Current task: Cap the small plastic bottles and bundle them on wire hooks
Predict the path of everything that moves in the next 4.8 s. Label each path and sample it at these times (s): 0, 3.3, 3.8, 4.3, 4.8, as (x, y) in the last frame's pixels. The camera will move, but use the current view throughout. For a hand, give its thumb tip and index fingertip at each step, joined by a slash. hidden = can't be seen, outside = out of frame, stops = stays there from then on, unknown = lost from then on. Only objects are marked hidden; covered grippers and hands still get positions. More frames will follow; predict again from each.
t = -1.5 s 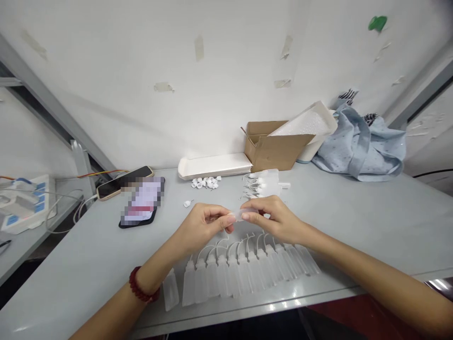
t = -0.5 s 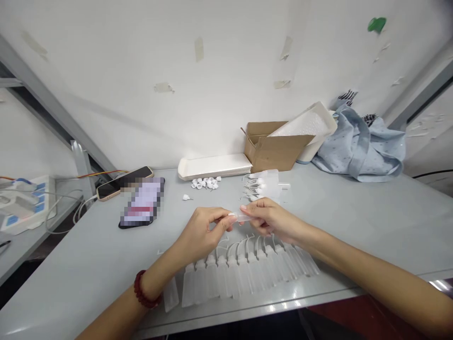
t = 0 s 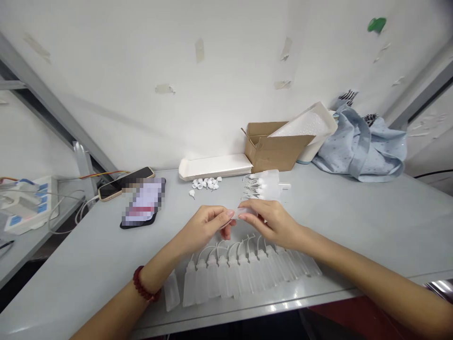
left hand: (235, 210)/(232, 234) (217, 200)/(223, 198) (185, 192)/(193, 188) (194, 194)/(194, 187) (196, 198)/(196, 190)

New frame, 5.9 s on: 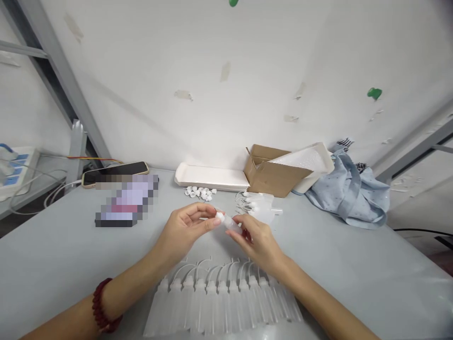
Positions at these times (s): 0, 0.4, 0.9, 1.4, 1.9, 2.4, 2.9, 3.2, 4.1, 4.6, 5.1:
small translucent bottle with wire hook: (231, 224) (230, 230) (230, 230) (231, 229) (230, 230) (230, 231) (230, 230) (229, 234) (231, 236) (229, 234) (247, 200)
small white bottle cap: (219, 217) (221, 223) (221, 228) (221, 228) (219, 231) (221, 231) (219, 231) (220, 233) (223, 237) (222, 235) (240, 202)
left hand: (221, 218)/(218, 216) (224, 222)/(221, 220) (223, 227)/(219, 225) (224, 229)/(223, 229) (225, 230)/(216, 251) (224, 235)/(228, 239) (224, 229)/(217, 250) (225, 235)/(224, 241) (224, 241)/(222, 250) (222, 236)/(210, 254) (218, 227)/(220, 222)
right hand: (230, 229)/(231, 225) (228, 237)/(228, 228) (230, 235)/(228, 227) (229, 232)/(225, 230) (232, 235)/(227, 226) (231, 229)/(225, 233) (230, 232)/(226, 228) (232, 228)/(230, 240) (234, 221)/(246, 241) (233, 228)/(228, 238) (257, 200)/(254, 204)

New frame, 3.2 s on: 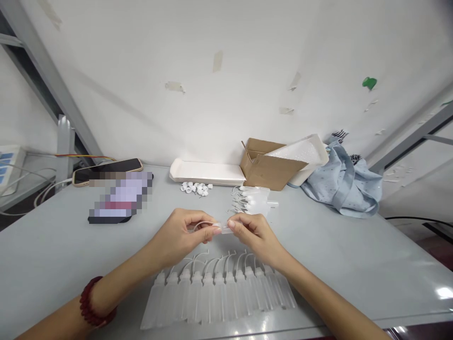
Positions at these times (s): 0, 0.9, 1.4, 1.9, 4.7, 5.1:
small translucent bottle with wire hook: (225, 228) (227, 229) (225, 227) (243, 194) (249, 185) (249, 185)
small translucent bottle with wire hook: (289, 294) (289, 294) (289, 294) (289, 294) (289, 294) (284, 286)
small white bottle cap: (216, 227) (219, 231) (217, 228) (235, 196) hidden hidden
left hand: (221, 228)/(220, 234) (220, 234)/(218, 243) (218, 229)/(206, 247) (214, 221)/(217, 216) (187, 193)/(191, 192) (184, 196)/(195, 192)
right hand: (228, 221)/(226, 233) (230, 214)/(242, 233) (228, 221)/(224, 231) (253, 193)/(249, 198) (297, 333)/(287, 327) (288, 286)/(284, 281)

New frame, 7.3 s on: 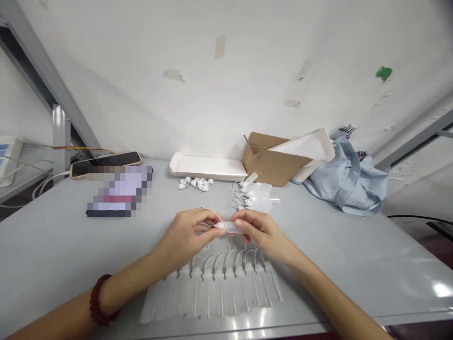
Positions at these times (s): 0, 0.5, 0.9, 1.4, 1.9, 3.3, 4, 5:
left hand: (223, 229)/(223, 228) (223, 232)/(229, 236) (223, 232)/(221, 246) (227, 230)/(225, 229) (223, 224)/(219, 234) (226, 225)/(224, 240) (223, 230)/(223, 240) (223, 228)/(216, 246)
right hand: (236, 221)/(230, 227) (236, 221)/(228, 228) (234, 223)/(227, 230) (235, 222)/(228, 228) (233, 226)/(229, 223) (235, 223)/(232, 236) (236, 222)/(239, 237) (236, 227)/(230, 235)

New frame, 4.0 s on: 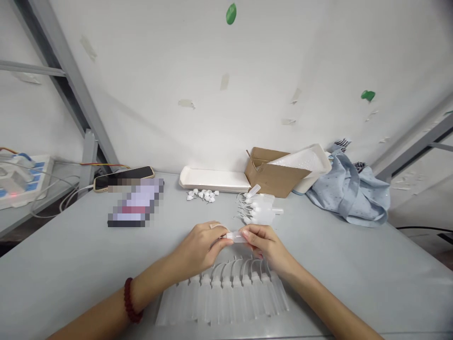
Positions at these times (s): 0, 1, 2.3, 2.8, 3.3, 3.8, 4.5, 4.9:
small translucent bottle with wire hook: (237, 237) (237, 237) (264, 201) stops
small translucent bottle with wire hook: (281, 294) (281, 294) (281, 294) (281, 294) (280, 291) (282, 255) (229, 214) (226, 221)
small white bottle cap: hidden hidden (192, 203) (197, 202) (207, 210) (208, 211) (215, 212) (217, 215)
left hand: (231, 237)/(230, 248) (230, 236)/(224, 254) (194, 203)/(197, 205) (198, 205)/(200, 203) (207, 212)/(208, 210) (211, 212)/(209, 211) (214, 211)/(216, 211) (217, 215)/(217, 214)
right hand: (242, 230)/(245, 245) (242, 234)/(237, 243) (268, 202)/(265, 197) (279, 204)/(278, 209) (288, 294)/(297, 301) (282, 263)/(296, 274) (230, 217)/(225, 228) (230, 218)/(221, 232)

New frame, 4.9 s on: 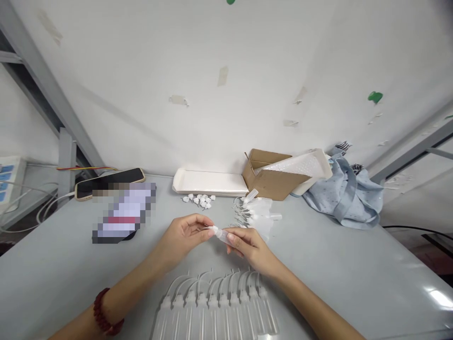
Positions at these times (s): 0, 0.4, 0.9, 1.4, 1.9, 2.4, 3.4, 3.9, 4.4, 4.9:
small white bottle cap: (214, 230) (216, 234) (216, 237) (217, 237) (218, 241) (216, 241) (216, 241) (216, 237) (217, 237) (216, 242)
left hand: (214, 231)/(213, 227) (215, 236)/(215, 232) (217, 237)/(217, 239) (219, 238)/(219, 240) (220, 241)/(222, 240) (219, 247)/(219, 243) (221, 245)/(221, 247) (220, 239)/(220, 242) (219, 237)/(216, 250) (219, 242)/(219, 250)
right hand: (228, 234)/(219, 247) (227, 234)/(215, 242) (226, 237)/(215, 240) (228, 233)/(225, 248) (228, 230)/(235, 249) (228, 231)/(233, 250) (227, 231)/(222, 239) (226, 235)/(220, 237) (227, 235)/(221, 236) (227, 235)/(223, 246)

